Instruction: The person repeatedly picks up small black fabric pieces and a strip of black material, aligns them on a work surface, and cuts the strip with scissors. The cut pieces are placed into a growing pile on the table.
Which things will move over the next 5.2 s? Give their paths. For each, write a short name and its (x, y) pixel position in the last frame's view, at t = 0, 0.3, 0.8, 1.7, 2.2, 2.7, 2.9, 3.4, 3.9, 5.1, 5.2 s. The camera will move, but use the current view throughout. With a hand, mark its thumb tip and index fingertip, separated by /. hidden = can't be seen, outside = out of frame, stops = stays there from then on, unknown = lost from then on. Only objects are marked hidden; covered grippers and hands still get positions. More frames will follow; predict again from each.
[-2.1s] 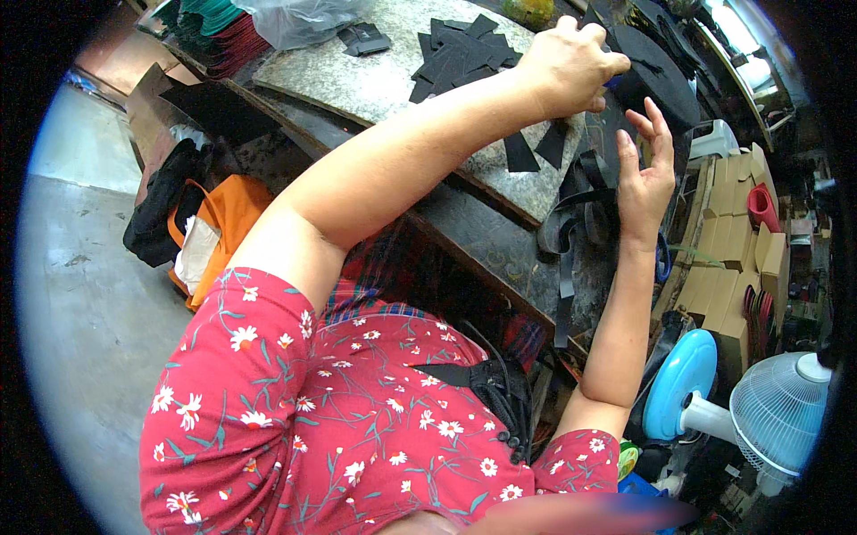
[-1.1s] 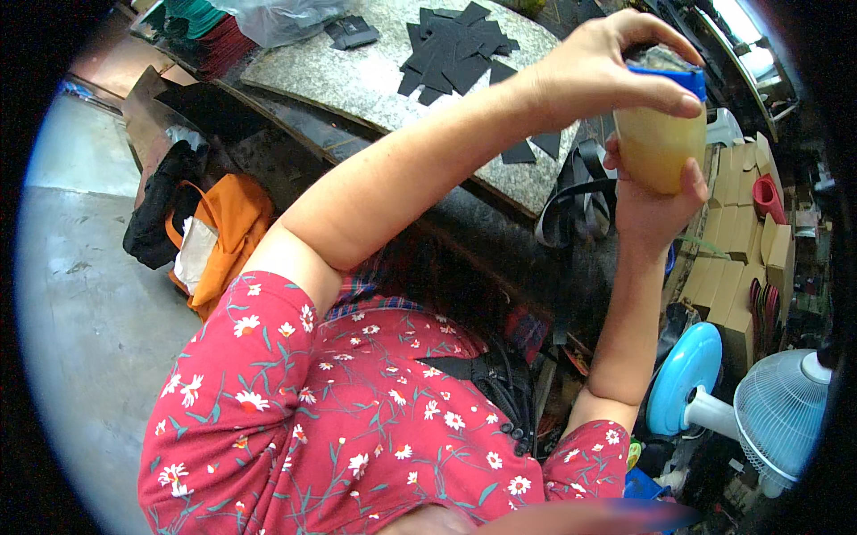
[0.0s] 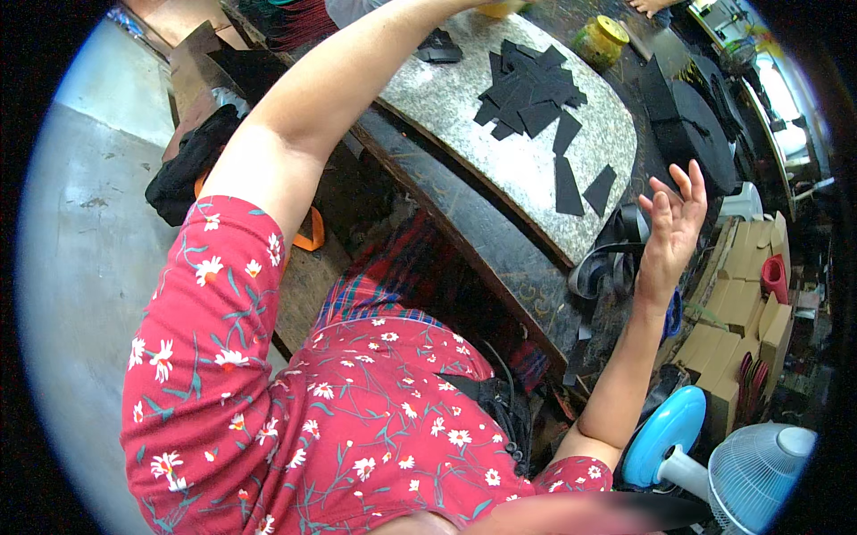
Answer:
long black strip: (603, 265) (603, 265) (615, 252) (611, 223) (579, 221) (620, 225) (631, 217) (638, 223) (618, 227) (606, 226) (604, 228)
small black fabric piece: (568, 187) (568, 187) (568, 187) (568, 187) (568, 187) (568, 187) (575, 203) (563, 213) stops
left hand: outside outside (594, 255)/(592, 230) (557, 220)/(575, 205) (570, 223)/(574, 196) (553, 180)/(562, 170) (558, 195)/(585, 185) (548, 203)/(564, 196) (542, 199)/(553, 191) (553, 205)/(559, 194) (553, 204)/(560, 193)
right hand: (659, 190)/(692, 164) (654, 186)/(673, 163) (634, 237)/(632, 209) (646, 209)/(645, 199) (583, 226)/(587, 203) (635, 208)/(636, 193) (640, 207)/(640, 194) (647, 206)/(645, 192) (625, 206)/(622, 194) (612, 208)/(608, 196) (610, 210)/(606, 200)

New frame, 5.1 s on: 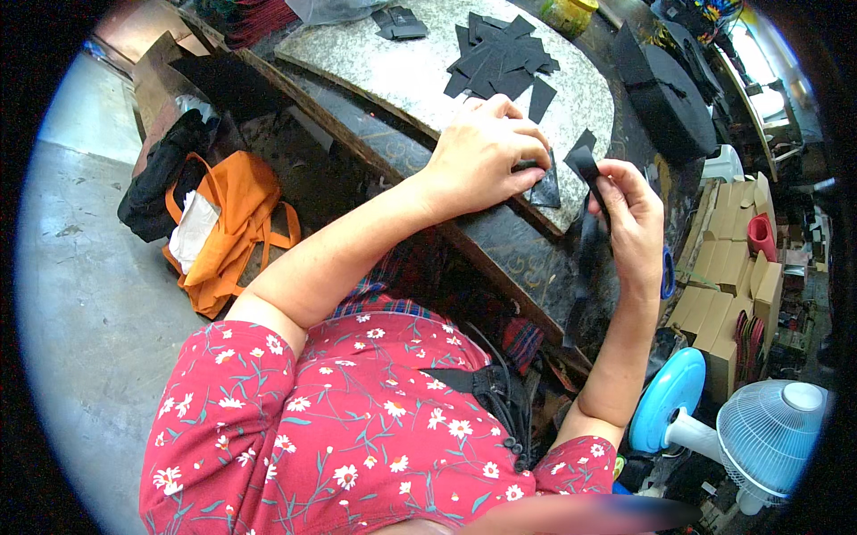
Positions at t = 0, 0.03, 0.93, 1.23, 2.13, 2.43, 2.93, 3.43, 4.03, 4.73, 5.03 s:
long black strip: (593, 194) (591, 196) (562, 188) (561, 190) (562, 191) (559, 192) (591, 200) (608, 210) (604, 201) (609, 202) (613, 205)
blue-handled scissors: (667, 265) (667, 265) (667, 265) (667, 265) hidden hidden hidden (656, 251) (630, 300) (588, 302) (593, 294)
left hand: (533, 176)/(539, 164) (533, 175)/(539, 163) (536, 167)/(535, 161) (540, 173)/(536, 163) (537, 186)/(536, 163) (538, 186)/(537, 163) (537, 194)/(551, 190) (524, 216)/(557, 206) (524, 212)/(535, 202) (529, 221)/(539, 211) (526, 218)/(536, 209)
right hand: (596, 176)/(591, 163) (595, 177)/(589, 167) (553, 186)/(561, 181) (552, 188)/(563, 183) (566, 187)/(567, 186) (563, 185)/(572, 184) (603, 176)/(619, 170) (659, 264)/(673, 257) (625, 340)/(631, 320) (574, 323)/(588, 327) (586, 320)/(593, 328)

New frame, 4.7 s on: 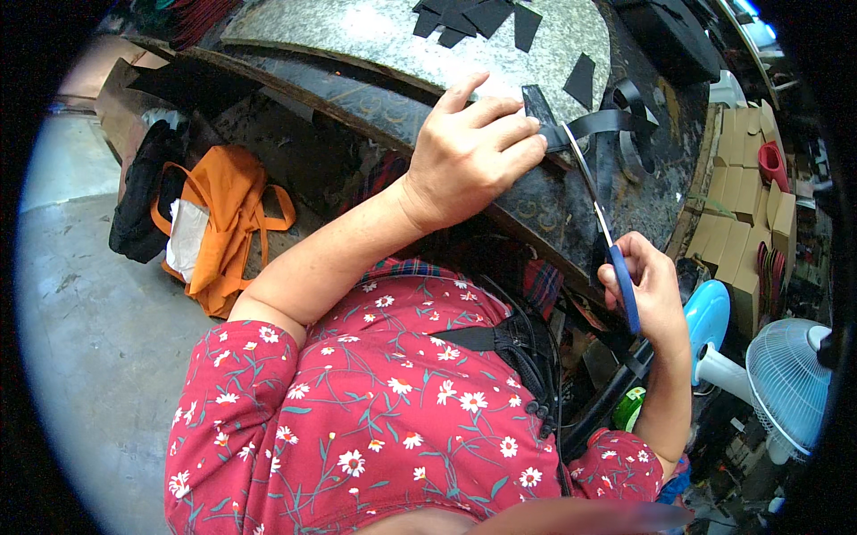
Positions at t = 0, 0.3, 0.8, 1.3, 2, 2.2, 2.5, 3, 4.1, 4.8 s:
long black strip: (613, 126) (619, 129) (619, 129) (621, 126) (631, 122) (629, 123) (607, 121) (567, 114) (573, 115) (562, 115)
blue-handled scissors: (607, 238) (612, 228) (698, 164) (680, 163) stops
small black fabric piece: (542, 116) (539, 116) outside hidden hidden hidden hidden hidden hidden hidden
small black fabric piece: (580, 80) (580, 80) (580, 80) (580, 80) (586, 101) (552, 119) (541, 118) (537, 113) (541, 115) (536, 106)
left hand: (528, 155)/(537, 142) (524, 152)/(533, 140) outside (541, 55)/(572, 52) (572, 90)/(595, 93) (556, 94)/(566, 92) (525, 115)/(543, 105) (536, 93)/(551, 76) (547, 92)/(554, 74) (543, 95)/(552, 64)
right hand: (593, 262)/(609, 265) (606, 257)/(615, 265) (689, 180)/(694, 190) (663, 141)/(671, 129) (640, 106)/(635, 97) (640, 110)/(638, 102) (611, 113)/(613, 112) (568, 104)/(573, 112) (575, 104)/(578, 116) (561, 106)/(571, 109)

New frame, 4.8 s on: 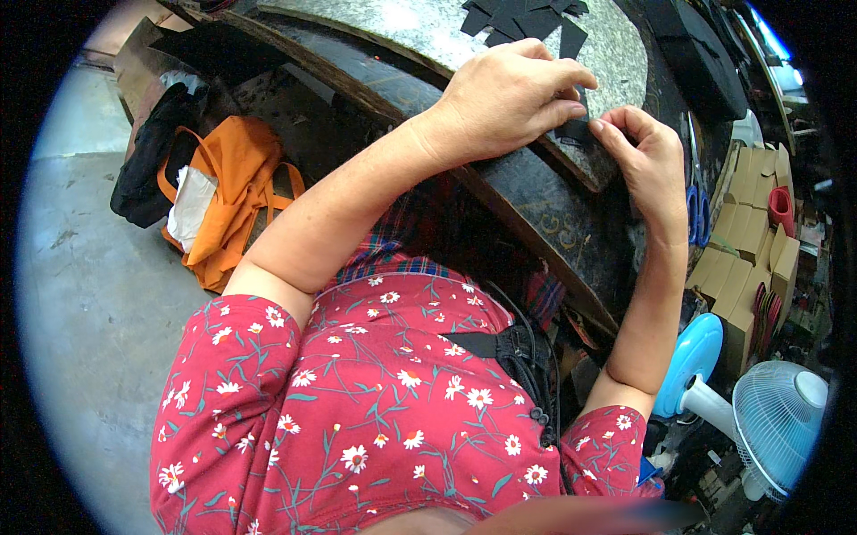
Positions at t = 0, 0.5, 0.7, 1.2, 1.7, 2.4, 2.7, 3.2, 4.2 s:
long black strip: (588, 131) (585, 133) (582, 134) (612, 147) (638, 157) (634, 155) (637, 158) (637, 157) (642, 162)
blue-handled scissors: (695, 190) (695, 190) (695, 190) (695, 190) (692, 191) (649, 265) (634, 263) (621, 252) (686, 131)
left hand: (575, 108)/(588, 80) (565, 121)/(591, 81) (565, 122)/(590, 85) (566, 139)/(575, 133) (555, 165)/(592, 143) (546, 150)/(570, 128) (551, 148)/(562, 130) (550, 153)/(562, 135) (537, 23)/(553, 12)
right hand: (590, 123)/(598, 127) (588, 122)/(595, 126) (583, 124)/(595, 126) (623, 121)/(642, 122) (687, 219)/(700, 212) (642, 307)/(642, 293) (625, 289)/(620, 288) (611, 267)/(612, 278) (688, 173)/(694, 166)

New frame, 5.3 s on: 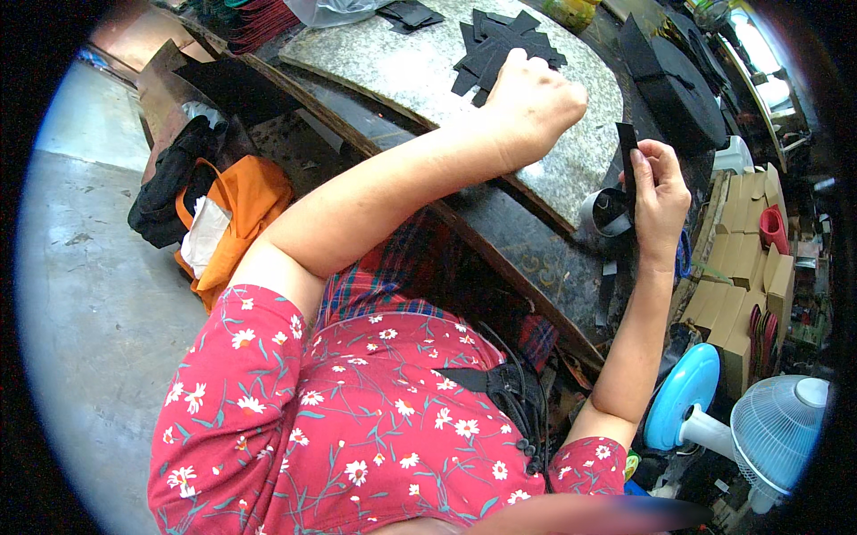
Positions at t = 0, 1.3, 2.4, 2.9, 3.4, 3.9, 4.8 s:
long black strip: (621, 187) (591, 225) (594, 224) (594, 223) (594, 223) (603, 212) (595, 189)
blue-handled scissors: (683, 247) (683, 247) (683, 247) (683, 247) (683, 247) (683, 247) (640, 275)
small black fabric piece: hidden (551, 187) (561, 190) (560, 191) (561, 186) (563, 189) (538, 161)
left hand: (555, 107)/(558, 102) (554, 167)/(553, 159) (550, 170)/(556, 167) (553, 177)/(555, 169) (552, 190)/(555, 168) (553, 191)/(571, 180) (532, 195)/(548, 181)
right hand: (633, 152)/(635, 147) (590, 194)/(592, 196) (574, 186)/(584, 190) (571, 188)/(583, 189) (570, 186)/(581, 183) (672, 210)/(682, 215) (625, 333)/(627, 302)

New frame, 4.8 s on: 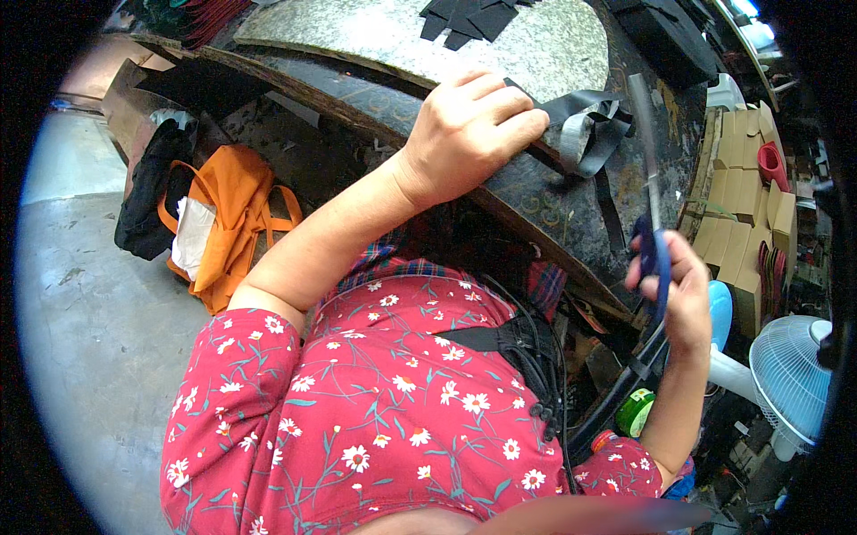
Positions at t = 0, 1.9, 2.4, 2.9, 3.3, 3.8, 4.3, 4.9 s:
long black strip: (591, 127) (600, 144) (593, 137) (614, 89) (589, 72) (566, 89) (547, 80) (484, 69)
blue-handled scissors: (652, 214) (674, 159) (659, 137) stops
left hand: (524, 136)/(539, 119) outside (571, 125)/(571, 103) (498, 60)/(501, 41) (437, 51)/(446, 30) (411, 60)/(419, 46) (398, 67)/(406, 52) (457, 73)/(465, 57)
right hand: (642, 278)/(640, 244) (679, 180)/(688, 179) (614, 141)/(630, 109) (669, 106)/(688, 91) (668, 116)/(693, 94) (633, 100)/(642, 87) (647, 89)/(654, 53) (489, 68)/(484, 54)

